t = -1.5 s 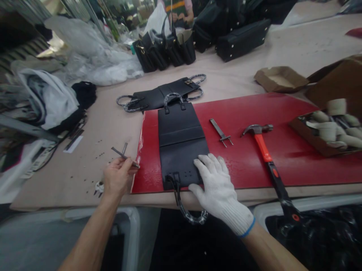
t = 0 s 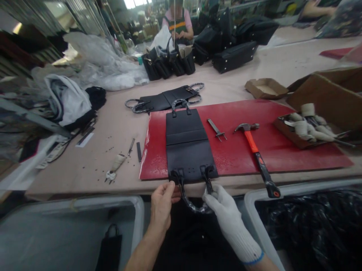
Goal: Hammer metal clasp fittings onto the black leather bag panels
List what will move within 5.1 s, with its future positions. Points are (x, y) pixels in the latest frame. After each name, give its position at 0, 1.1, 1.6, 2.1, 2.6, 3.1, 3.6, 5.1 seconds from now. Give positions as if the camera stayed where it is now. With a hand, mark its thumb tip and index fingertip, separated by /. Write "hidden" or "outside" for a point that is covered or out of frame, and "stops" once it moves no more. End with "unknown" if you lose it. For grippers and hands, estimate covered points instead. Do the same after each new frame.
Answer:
black leather bag panel with handles: (188, 145) (182, 138) (183, 136) (186, 133) (188, 131) (189, 131) (182, 128) (182, 128)
thin metal hole punch: (131, 146) (131, 146) (134, 141) (143, 141) (181, 152) (182, 153) (184, 155) (190, 157)
orange and black claw hammer: (257, 154) (257, 154) (257, 154) (257, 154) (257, 154) (257, 154) (257, 154) (253, 137)
left hand: (175, 180)/(175, 186) (135, 161)/(139, 164) (135, 145)/(131, 147) (148, 139)/(145, 137) (184, 150)/(183, 152) (185, 152)/(185, 154) (187, 156)/(190, 158) (189, 158)/(192, 160)
right hand: (205, 192)/(204, 191) (202, 176)/(206, 184) (203, 175)/(205, 183) (204, 172)/(205, 184) (202, 174)/(202, 184) (203, 176)/(202, 184) (237, 164)/(241, 160) (238, 149)/(239, 158)

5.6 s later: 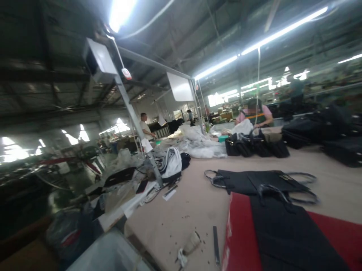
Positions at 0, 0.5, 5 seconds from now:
black leather bag panel with handles: (288, 237) outside hidden

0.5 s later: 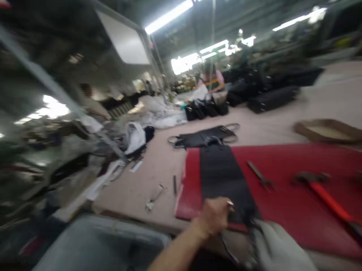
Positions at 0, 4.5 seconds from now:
left hand: (208, 192)/(213, 200) outside
right hand: (253, 227)/(252, 224) outside

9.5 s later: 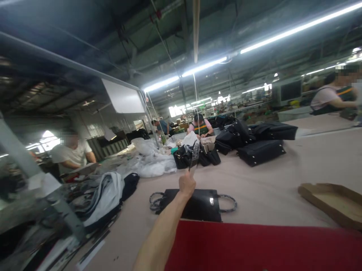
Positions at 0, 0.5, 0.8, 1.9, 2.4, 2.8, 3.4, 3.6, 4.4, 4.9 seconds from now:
left hand: (190, 174)/(191, 171) outside outside outside outside outside outside outside outside outside

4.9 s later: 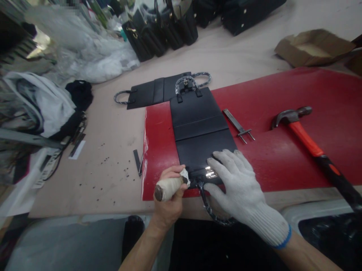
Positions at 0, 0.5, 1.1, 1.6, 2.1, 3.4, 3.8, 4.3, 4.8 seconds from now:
orange and black claw hammer: (317, 154) (317, 154) (317, 154) (317, 154) (306, 142) (259, 192) (293, 150) (313, 155) (313, 155)
tape-wrapped punch tool: (171, 186) (171, 185) (175, 180) (179, 175) (185, 171) (190, 177) (185, 174) (188, 186) (195, 166)
left hand: (186, 182)/(182, 178) (186, 181)/(182, 175) (190, 180)/(186, 172) (189, 177)/(189, 170) (194, 177)/(193, 171) (195, 177)/(194, 172) (194, 177)/(193, 173) (196, 183)/(194, 176) (205, 167)/(199, 162)
right hand: (207, 181)/(209, 161) (208, 179)/(209, 161) (208, 179)/(208, 161) (208, 181)/(209, 163) (301, 152)/(314, 140) (274, 224)/(278, 222) (303, 170)/(306, 174) (247, 178)/(247, 162) (236, 180)/(237, 166)

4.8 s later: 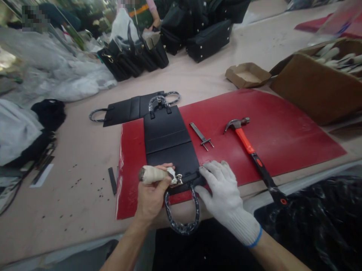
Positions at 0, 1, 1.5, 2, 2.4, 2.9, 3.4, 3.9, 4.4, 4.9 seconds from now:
tape-wrapped punch tool: (159, 175) (172, 175) (172, 174) (171, 188) (167, 187) (167, 199) (168, 206) (167, 211) (168, 214) (170, 209)
left hand: (170, 175)/(166, 171) (185, 177)/(180, 169) (185, 179)/(181, 173) (185, 193)/(180, 186) (183, 192)/(177, 183) (184, 202)/(178, 192) (187, 204)/(180, 195) (185, 205)/(178, 196) (184, 206)/(177, 197) (183, 203)/(180, 194)
right hand: (200, 183)/(199, 170) (206, 199)/(200, 193) (199, 200)/(194, 212) (196, 208)/(190, 199) (195, 206)/(191, 204) (193, 204)/(188, 196) (191, 205)/(187, 194) (189, 197)/(185, 191) (188, 196)/(185, 191) (187, 195)/(183, 188)

